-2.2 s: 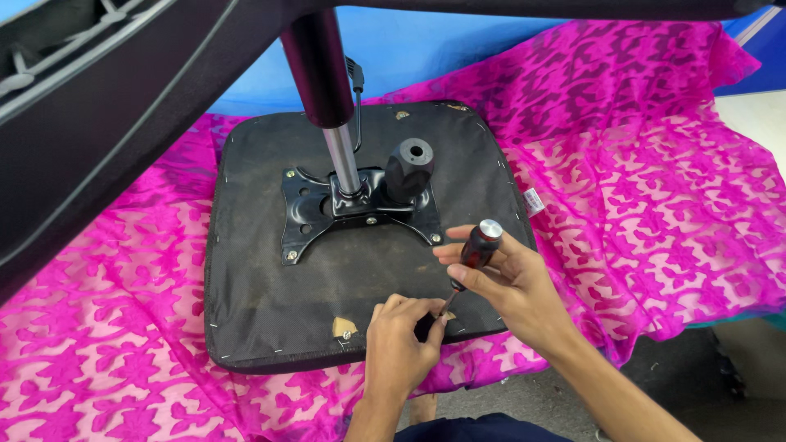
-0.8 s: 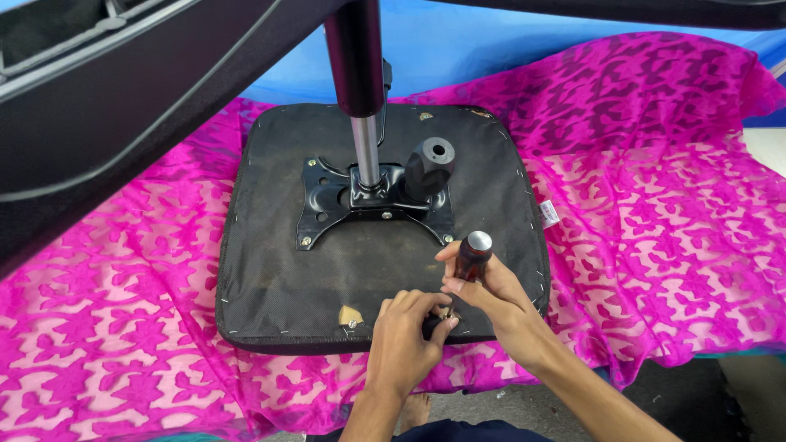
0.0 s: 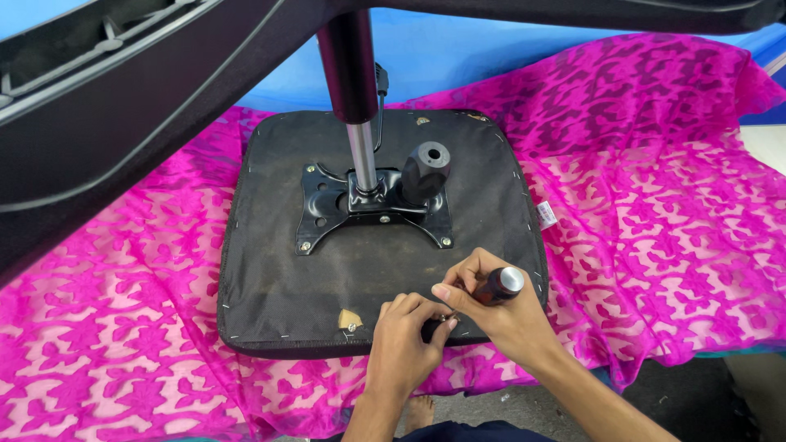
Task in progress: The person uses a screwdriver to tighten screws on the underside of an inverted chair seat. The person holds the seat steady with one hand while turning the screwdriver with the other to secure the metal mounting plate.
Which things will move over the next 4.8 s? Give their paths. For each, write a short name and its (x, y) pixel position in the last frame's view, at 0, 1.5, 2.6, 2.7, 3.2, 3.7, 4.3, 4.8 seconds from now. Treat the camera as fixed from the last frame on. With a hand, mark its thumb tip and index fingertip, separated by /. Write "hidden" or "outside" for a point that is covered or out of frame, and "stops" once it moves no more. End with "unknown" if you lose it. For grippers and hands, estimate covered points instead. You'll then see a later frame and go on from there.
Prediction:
black and red screwdriver: (494, 290) (471, 282) (500, 297) (494, 296) (476, 275) (467, 264) (464, 275) (450, 266)
left hand: (452, 324)/(446, 314) (454, 324)/(444, 315) (456, 322)/(445, 316) (452, 323)/(444, 312) (453, 323)/(442, 314) (433, 295)/(436, 273) (519, 267)/(485, 244) (469, 247)/(479, 237)
right hand: (439, 290)/(473, 294) (444, 307)/(435, 290) (446, 292)/(471, 314) (440, 295)/(467, 312) (454, 300)/(447, 270) (443, 289)/(443, 273) (455, 284)/(457, 284) (452, 301)/(440, 279)

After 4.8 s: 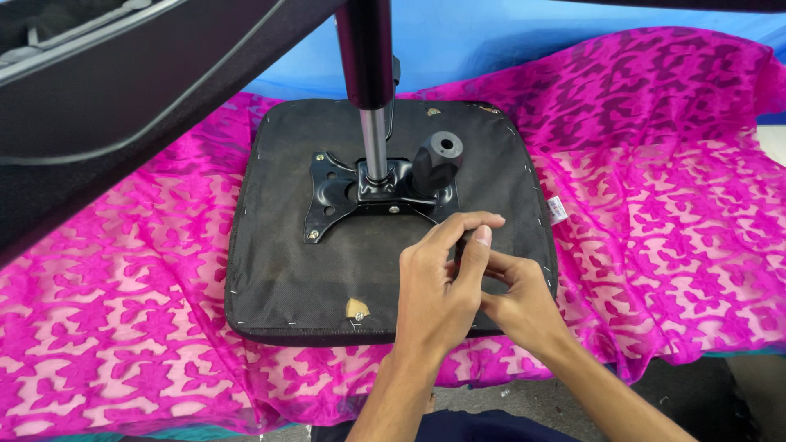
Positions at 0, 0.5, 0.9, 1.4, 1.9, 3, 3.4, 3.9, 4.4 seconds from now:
black and red screwdriver: (463, 253) (474, 247) (477, 257) (497, 245) (486, 242) (472, 244) (473, 255) (487, 253) (475, 241)
left hand: (485, 233)/(494, 224) (502, 223)/(507, 212) (527, 231)/(517, 223) (495, 220)/(511, 222) (516, 236)/(514, 215) (499, 239)/(491, 208) (514, 248)/(496, 229) (529, 251)/(510, 215) (495, 237)/(484, 212)
right hand: (464, 289)/(451, 267) (466, 288)/(456, 260) (477, 284)/(468, 261) (474, 277)/(468, 254) (471, 276)/(469, 247) (464, 295)/(458, 264) (469, 317)/(467, 295) (474, 316)/(473, 289) (466, 318)/(468, 286)

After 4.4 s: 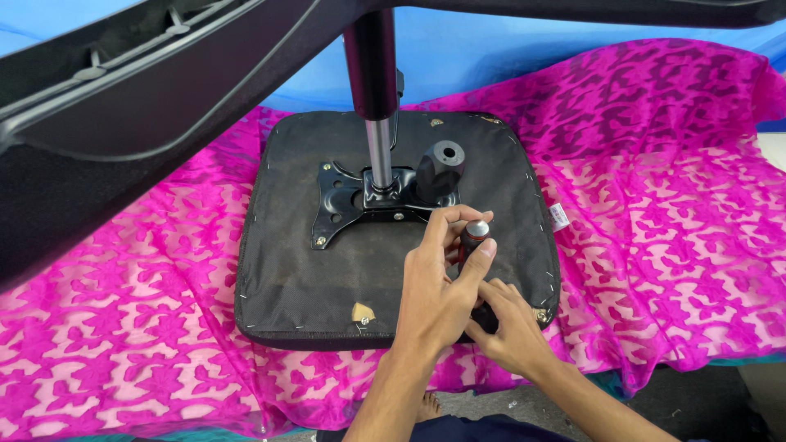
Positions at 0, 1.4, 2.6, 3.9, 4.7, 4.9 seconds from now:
black and red screwdriver: (472, 247) (472, 269) (486, 246) (489, 252) (481, 247) (480, 242)
left hand: (491, 242)/(480, 218) (475, 237)/(485, 224) (501, 235)/(510, 221) (531, 237)/(516, 241) (482, 224)/(492, 206) (486, 223)/(497, 214)

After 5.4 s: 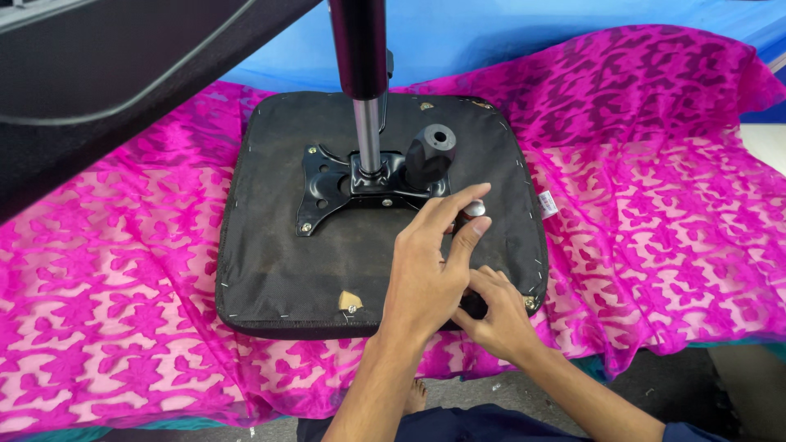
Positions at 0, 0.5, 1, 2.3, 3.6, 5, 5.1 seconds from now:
black and red screwdriver: (467, 223) (453, 223) (413, 211) (372, 228) (364, 223) (398, 239) (388, 245)
left hand: (489, 222)/(486, 185) (479, 216)/(469, 193) (431, 191)/(425, 165) (377, 208)/(374, 180) (364, 201)/(370, 182) (396, 211)/(406, 233) (387, 208)/(393, 229)
right hand: (451, 310)/(455, 285) (452, 311)/(455, 284) (450, 310)/(447, 284) (432, 296)/(420, 256) (417, 295)/(404, 268) (389, 292)/(384, 277) (383, 291)/(381, 278)

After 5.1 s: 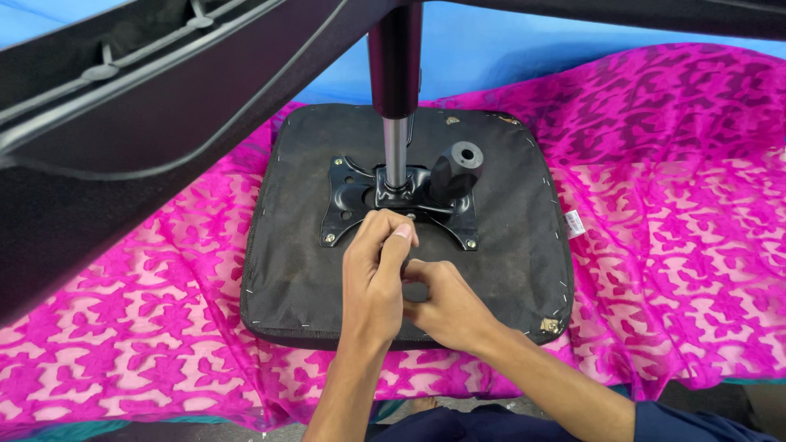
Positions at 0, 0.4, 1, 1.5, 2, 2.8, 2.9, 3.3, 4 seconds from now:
black and red screwdriver: (404, 260) (368, 266) (384, 270) (386, 264) (388, 258) (389, 256) (387, 253) (378, 250) hidden
left hand: (404, 226)/(409, 246) (379, 220)/(386, 274) (401, 227)/(409, 267) (417, 213)/(419, 282) (404, 210)/(402, 261) (407, 211)/(406, 257) (403, 208)/(415, 232) (395, 204)/(388, 265) (369, 203)/(389, 260)
right hand: (398, 306)/(397, 291) (385, 298)/(378, 277) (392, 307)/(398, 301) (401, 295)/(411, 302) (391, 290)/(399, 288) (389, 290)/(396, 283) (384, 293)/(392, 281) (393, 303)/(379, 275) (389, 299)/(391, 283)

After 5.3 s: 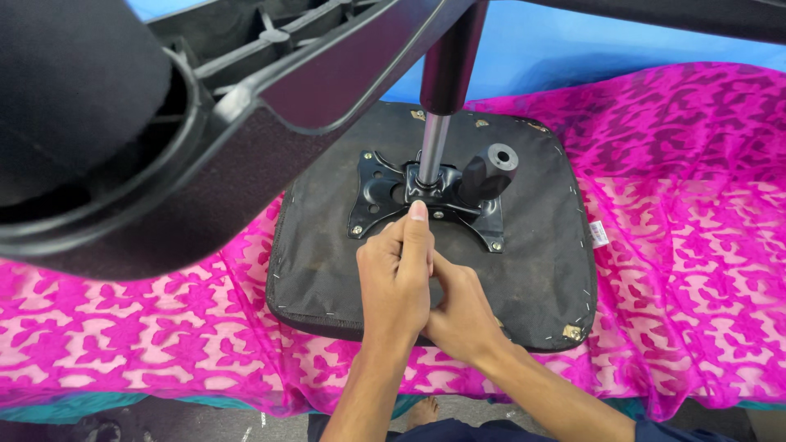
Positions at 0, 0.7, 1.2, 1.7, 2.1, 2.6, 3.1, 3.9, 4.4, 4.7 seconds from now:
left hand: (417, 207)/(423, 263) (439, 204)/(429, 251) (457, 207)/(427, 261) (452, 204)/(441, 257) (428, 193)/(420, 244) (452, 214)/(432, 273) (428, 211)/(429, 258) (429, 214)/(429, 259) (436, 214)/(426, 261) (439, 211)/(425, 266)
right hand: (415, 302)/(407, 270) (409, 296)/(416, 286) (414, 292)/(413, 279) (419, 294)/(420, 286) (402, 285)/(412, 275) (417, 301)/(413, 292) (405, 290)/(409, 279) (408, 288)/(405, 276) (419, 302)/(413, 293) (418, 297)/(420, 291)

